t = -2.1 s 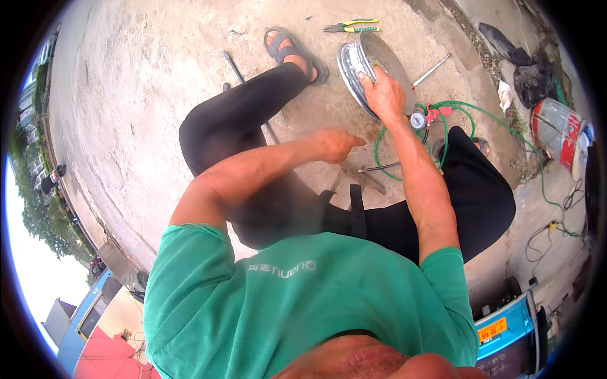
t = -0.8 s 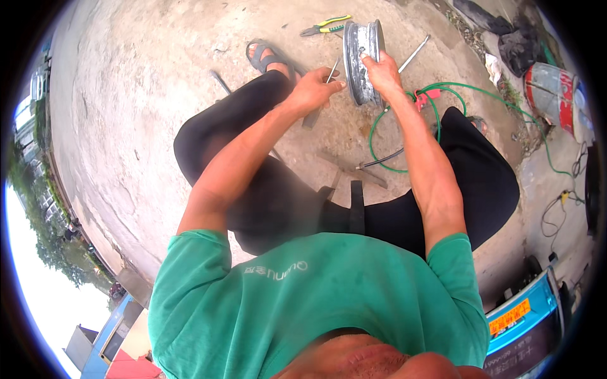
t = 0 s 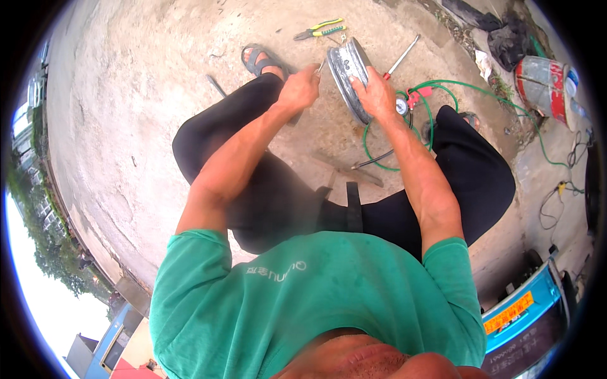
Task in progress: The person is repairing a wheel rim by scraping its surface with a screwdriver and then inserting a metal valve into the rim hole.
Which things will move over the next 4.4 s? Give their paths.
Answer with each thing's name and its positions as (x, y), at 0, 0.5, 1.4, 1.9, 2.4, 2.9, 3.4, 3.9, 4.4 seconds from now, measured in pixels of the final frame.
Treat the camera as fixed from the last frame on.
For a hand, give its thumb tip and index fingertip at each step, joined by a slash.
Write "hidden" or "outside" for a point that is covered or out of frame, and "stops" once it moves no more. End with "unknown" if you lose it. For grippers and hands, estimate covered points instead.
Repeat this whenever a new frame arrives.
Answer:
silver metal wheel rim: (352, 79) (346, 81) (348, 80) (346, 82) (346, 80) (343, 84) stops
screwdriver with yellow and black handle: (307, 91) (285, 101) (280, 96) (288, 99) (287, 112) (291, 109) (292, 105) (273, 100) (301, 95)
left hand: (318, 78)/(318, 70) (299, 93)/(310, 81) (292, 85)/(295, 85) (296, 103)/(306, 98) (301, 101)/(307, 86) (299, 95)/(302, 82) (300, 93)/(304, 87) (296, 82)/(290, 85) (327, 80)/(330, 82)
right hand: (351, 79)/(365, 77) (331, 80)/(343, 78) (331, 81)/(340, 76) (326, 86)/(334, 81) (333, 82)/(344, 77) (326, 94)/(330, 86) (328, 107)/(327, 94) (353, 89)/(355, 83) (370, 111)/(373, 91)

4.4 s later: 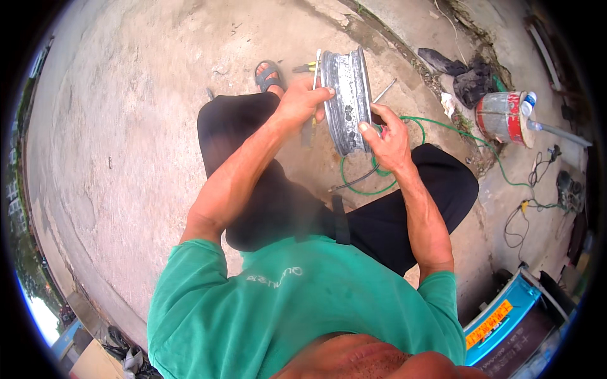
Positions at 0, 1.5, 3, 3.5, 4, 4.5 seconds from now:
silver metal wheel rim: (346, 100) (399, 108) (402, 86) (384, 93) (348, 109) (347, 110)
screwdriver with yellow and black handle: (311, 102) (359, 81) (347, 94) (337, 120) (294, 131) (287, 114)
left hand: (334, 92)/(335, 96) (376, 81)/(362, 79) (365, 95)/(352, 97) (362, 107)/(351, 115) (307, 131)/(305, 128) (299, 110)/(296, 112)
right hand: (364, 118)/(366, 106) (367, 122)/(378, 118) (385, 95)/(392, 95) (375, 100)/(378, 97) (347, 120)/(349, 113) (340, 116)/(349, 113)

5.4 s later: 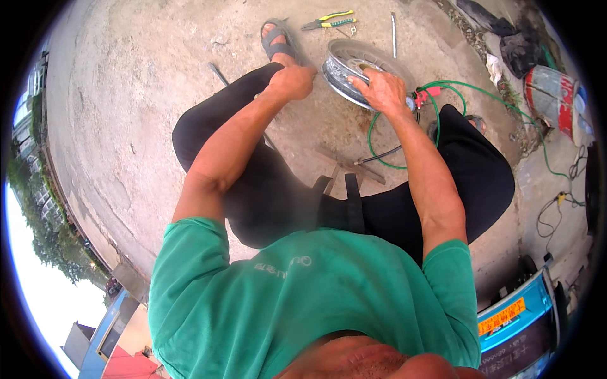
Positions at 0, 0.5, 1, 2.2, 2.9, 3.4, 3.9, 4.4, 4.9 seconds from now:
silver metal wheel rim: (365, 74) (365, 80) (364, 77) (357, 75) (360, 71) (357, 67) (357, 63) (352, 65) (365, 62)
screwdriver with yellow and black handle: (292, 83) (295, 106) (292, 102) (294, 105) (302, 105) (288, 88) (297, 99) (298, 79) (315, 94)
left hand: (305, 80)/(310, 77) (313, 105)/(325, 101) (313, 102)/(328, 94) (318, 104)/(322, 101) (325, 99)/(336, 93) (314, 87)/(315, 85) (326, 98)/(335, 92) (316, 79)/(327, 70) (331, 77)/(328, 79)
right hand: (350, 81)/(365, 80) (347, 98)/(362, 96) (346, 87)/(362, 88) (334, 82)/(349, 82) (338, 74)/(353, 75) (339, 66)/(352, 67) (356, 48)/(365, 56) (342, 57)/(350, 62) (361, 49)/(366, 56)

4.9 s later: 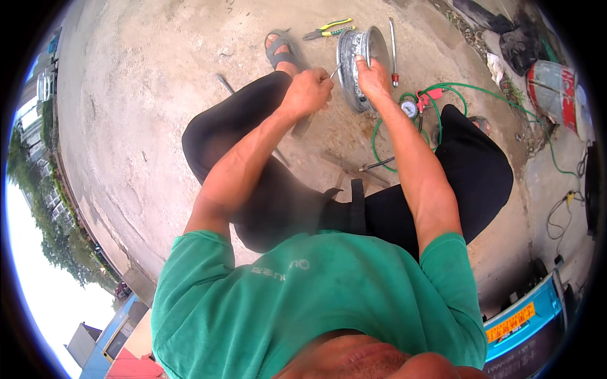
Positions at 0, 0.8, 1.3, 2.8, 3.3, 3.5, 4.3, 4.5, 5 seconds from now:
silver metal wheel rim: (362, 67) (352, 70) (356, 65) (355, 67) (359, 62) (356, 65) (353, 86) (361, 87) (363, 84)
screwdriver with yellow and black handle: (314, 102) (320, 92) (327, 116) (327, 112) (330, 98) (327, 92) (321, 90) (320, 99) (342, 102)
left hand: (328, 84)/(326, 87) (320, 68)/(327, 75) (327, 85)/(334, 94) (327, 78)/(334, 88) (332, 67)/(339, 78) (328, 64)/(335, 75) (323, 65)/(325, 74) (326, 73)/(329, 81) (346, 83)/(344, 92)
right hand: (357, 55)/(363, 61) (335, 69)/(344, 73) (344, 59)/(351, 64) (339, 66)/(349, 72) (343, 59)/(350, 67) (338, 67)/(345, 74) (342, 108)/(350, 103) (354, 105)/(362, 101) (337, 133)/(351, 118)

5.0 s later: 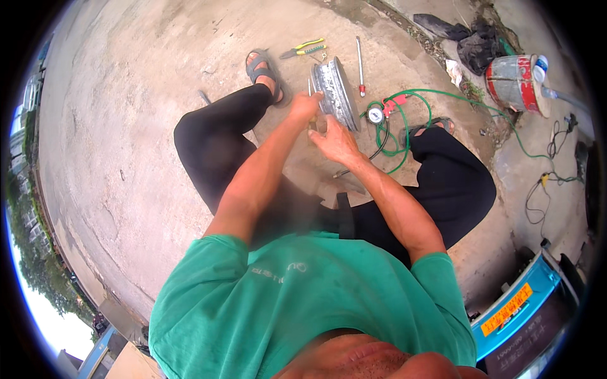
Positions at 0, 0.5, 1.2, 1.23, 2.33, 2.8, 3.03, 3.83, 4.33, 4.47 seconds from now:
silver metal wheel rim: (335, 93) (332, 92) (329, 98) (337, 100) (351, 115) (353, 117) (350, 118) (348, 117) stops
screwdriver with yellow and black handle: (317, 110) (341, 131) (332, 128) (339, 126) (363, 111) (367, 107) (368, 114) (366, 109) (355, 133) (356, 133)
left hand: (320, 93)/(318, 102) (319, 93)/(319, 87) (299, 85)/(316, 89) (304, 85)/(320, 91) (336, 100)/(339, 111) (338, 103)/(338, 114) (334, 104)/(337, 114) (334, 104)/(337, 110) (328, 86)/(339, 94) (327, 86)/(343, 92)
right hand: (313, 135)/(325, 123) (346, 139)/(348, 126) (336, 135)/(336, 120) (338, 129)/(339, 116) (364, 116)/(368, 105) (365, 113)/(369, 103) (366, 118)/(369, 107) (364, 115)/(369, 101) (356, 143)/(357, 126) (356, 142)/(358, 125)

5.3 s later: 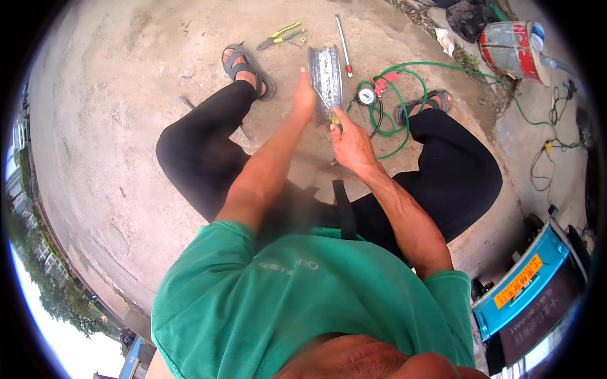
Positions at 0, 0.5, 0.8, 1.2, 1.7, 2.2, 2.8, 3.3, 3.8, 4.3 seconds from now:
silver metal wheel rim: (325, 82) (328, 81) (329, 83) (324, 78) (330, 91) stops
screwdriver with yellow and black handle: (334, 118) (331, 94) (330, 97) (329, 93) (335, 84) (339, 91) (341, 118) (336, 104) (336, 92) (336, 86)
left hand: (302, 69)/(319, 73) (306, 69)/(321, 75) (305, 73)/(321, 78) (304, 71)/(317, 77) (310, 82)/(322, 92) (309, 86)/(319, 96) (309, 83)/(322, 91) (308, 81)/(321, 91) (312, 86)/(322, 96) (311, 85)/(321, 94)
right hand: (334, 121)/(336, 105) (331, 101)/(334, 86) (329, 113)/(332, 95) (331, 102)/(332, 85) (335, 94)/(336, 80) (338, 97)/(336, 82) (344, 129)/(341, 109) (339, 114)/(337, 95) (341, 107)/(338, 91) (340, 104)/(336, 86)

